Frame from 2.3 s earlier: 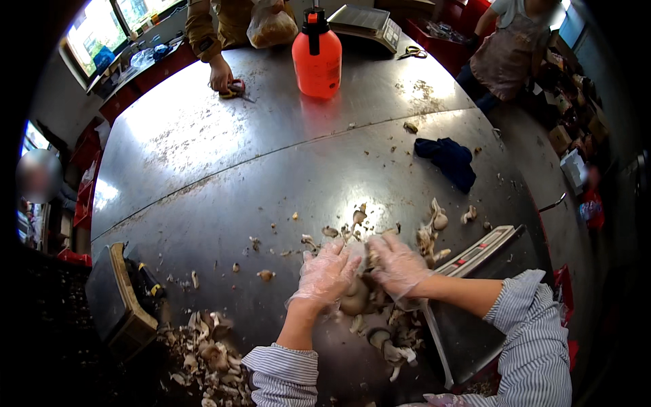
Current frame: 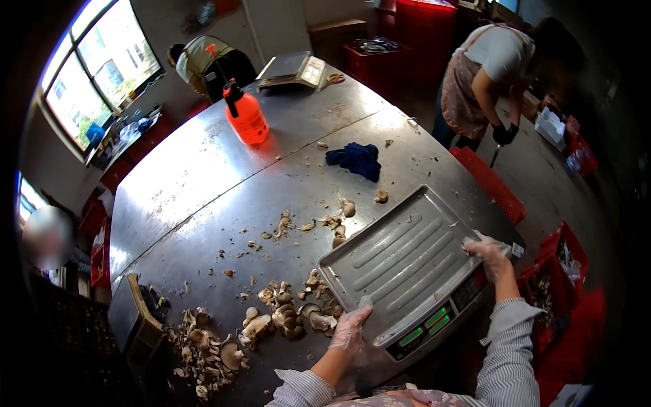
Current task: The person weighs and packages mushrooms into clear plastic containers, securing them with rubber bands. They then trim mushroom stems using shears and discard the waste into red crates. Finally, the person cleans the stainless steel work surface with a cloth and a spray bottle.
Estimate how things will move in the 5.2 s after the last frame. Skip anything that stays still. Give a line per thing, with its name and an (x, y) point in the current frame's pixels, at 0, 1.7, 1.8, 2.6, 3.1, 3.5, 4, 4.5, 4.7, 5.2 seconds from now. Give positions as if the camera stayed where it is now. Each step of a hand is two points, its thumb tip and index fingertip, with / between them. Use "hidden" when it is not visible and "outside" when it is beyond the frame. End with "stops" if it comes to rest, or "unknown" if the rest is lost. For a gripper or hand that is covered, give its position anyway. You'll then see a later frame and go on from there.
digital scale with red and black keypad: (407, 270) (206, 228) (205, 229) (195, 217) stops
blue cloth: (356, 160) (356, 160) (356, 160) (345, 156) (383, 137) (382, 145) (283, 277) (453, 164) (361, 179) (498, 240)
large handful of mushroom pieces: (295, 307) (295, 307) (295, 307) (295, 307) (295, 307) (295, 307) (302, 321) (303, 305) stops
left hand: (369, 307)/(373, 305) (158, 263)/(159, 260) (159, 269)/(159, 267) (258, 273)/(245, 256) (259, 270)/(243, 255) (265, 268)/(249, 255) (265, 263)/(260, 251) (279, 266)/(265, 252) (273, 267)/(259, 255) (246, 257)/(249, 251)
right hand: (470, 244)/(468, 240) (273, 160)/(269, 151) (288, 150)/(285, 142) (350, 166)/(350, 143) (382, 140)/(378, 123) (388, 157)/(386, 141) (293, 284)/(280, 262) (453, 162)/(456, 151) (372, 194)/(366, 181) (497, 238)/(498, 223)

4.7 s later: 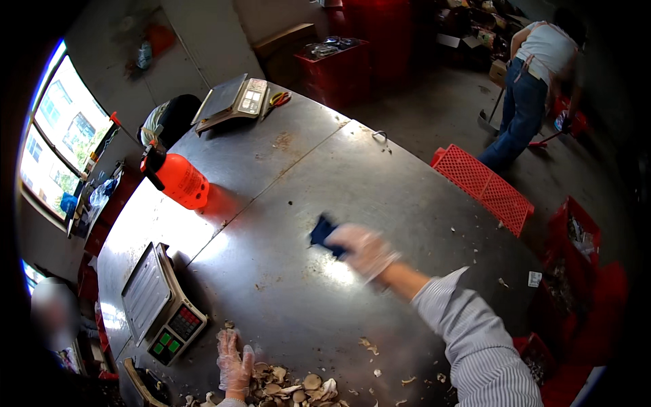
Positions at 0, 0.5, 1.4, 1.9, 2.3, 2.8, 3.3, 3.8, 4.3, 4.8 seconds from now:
blue cloth: (328, 235) (514, 273) (317, 344) stops
large handful of mushroom pieces: (290, 387) (290, 387) (286, 392) (269, 402) outside outside outside outside outside outside
left hand: (251, 351)/(235, 336) (220, 345)/(224, 333) outside/(249, 388) outside/(247, 389) outside/(249, 398) outside/(235, 400) outside outside outside outside
right hand: (344, 253)/(332, 239) (512, 270)/(512, 251) outside/(315, 365) outside/(278, 390) outside/(270, 397) outside/(288, 397) outside outside outside outside

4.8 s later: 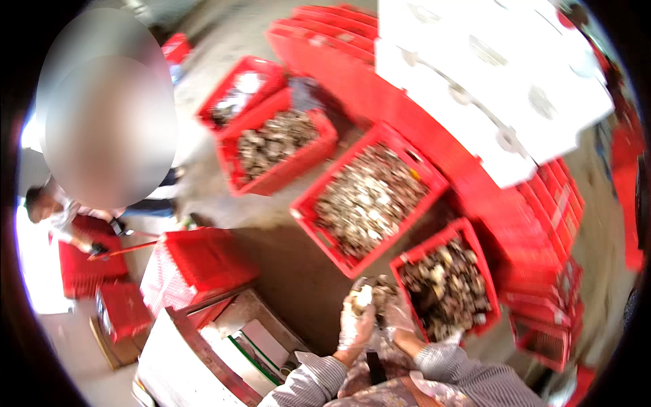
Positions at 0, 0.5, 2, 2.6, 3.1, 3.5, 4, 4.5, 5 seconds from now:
large handful of mushroom pieces: (370, 296) (251, 128) hidden hidden hidden hidden hidden hidden hidden
left hand: (368, 299)/(361, 285) (236, 167)/(229, 164) outside outside outside outside outside outside outside
right hand: (380, 294)/(384, 281) (299, 119)/(296, 125) outside outside outside outside outside outside outside

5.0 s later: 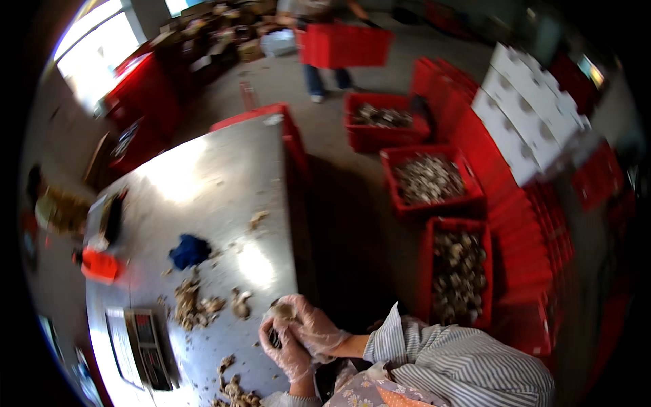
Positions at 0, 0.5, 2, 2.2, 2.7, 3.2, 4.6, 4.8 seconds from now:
handful of mushroom caps: (282, 318) (476, 258) hidden hidden hidden hidden hidden hidden
few brown mushroom caps: hidden hidden (241, 322) (243, 319) (189, 272) (213, 321) (238, 324) (314, 300)
pile of mushroom scraps: (236, 390) hidden outside outside (235, 403) (234, 403) (234, 385) (234, 385)
left hand: (277, 321)/(274, 318) (463, 256)/(455, 245) outside (246, 404)/(234, 405) (247, 388)/(230, 393) (246, 385)/(227, 392) (223, 340)/(221, 321) (295, 313)/(293, 293)
right hand: (280, 321)/(282, 301) (486, 257)/(485, 257) (231, 306)/(217, 292) (250, 315)/(237, 313) (190, 282)/(184, 267) (212, 330)/(208, 324) (230, 341)/(223, 318) (298, 316)/(296, 288)

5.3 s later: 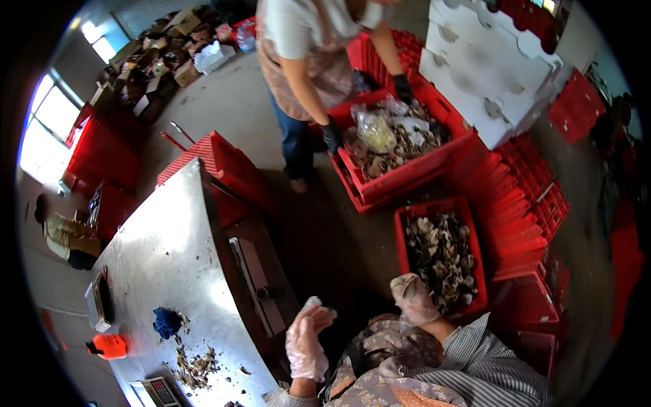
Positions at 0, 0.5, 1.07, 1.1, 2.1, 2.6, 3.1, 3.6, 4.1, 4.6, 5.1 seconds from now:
blue cloth: (167, 323) (167, 323) (167, 323) (167, 323) (167, 323) (167, 323) (167, 323) (167, 323) (167, 323) (166, 296) (164, 399)
few brown mushroom caps: (407, 286) (441, 266) hidden hidden hidden hidden hidden hidden hidden hidden hidden
left hand: (306, 315)/(317, 305) (376, 302)/(375, 290) outside outside outside outside outside outside outside outside outside
right hand: (400, 291)/(398, 284) (429, 275)/(433, 271) (277, 295)/(267, 285) (274, 306)/(262, 295) (180, 329)/(170, 322) (181, 391)/(174, 389) outside outside outside (168, 301)/(158, 284) (156, 389)/(152, 387)

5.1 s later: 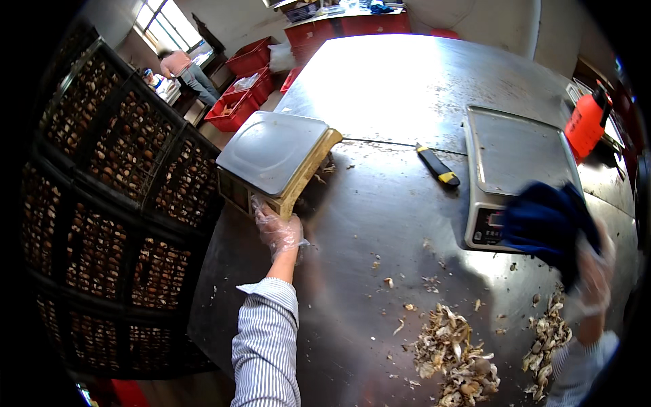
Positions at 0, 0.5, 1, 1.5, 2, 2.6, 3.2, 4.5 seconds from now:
blue cloth: (549, 226) (352, 161) (370, 205) (326, 270) (331, 267) (233, 286) (246, 367) (484, 366)
left hand: (291, 215)/(262, 201) (292, 197)/(262, 179) (297, 201)/(277, 191) (294, 194)/(285, 188) (312, 265)/(297, 234) (256, 306)/(245, 292) (256, 378)/(247, 368) (471, 376)/(479, 362)
right hand: (571, 240)/(572, 222) (334, 194)/(332, 170) (388, 200)/(365, 183) (345, 263)/(331, 267) (349, 286)/(342, 252) (427, 365)/(426, 365) outside (533, 391)/(549, 367)

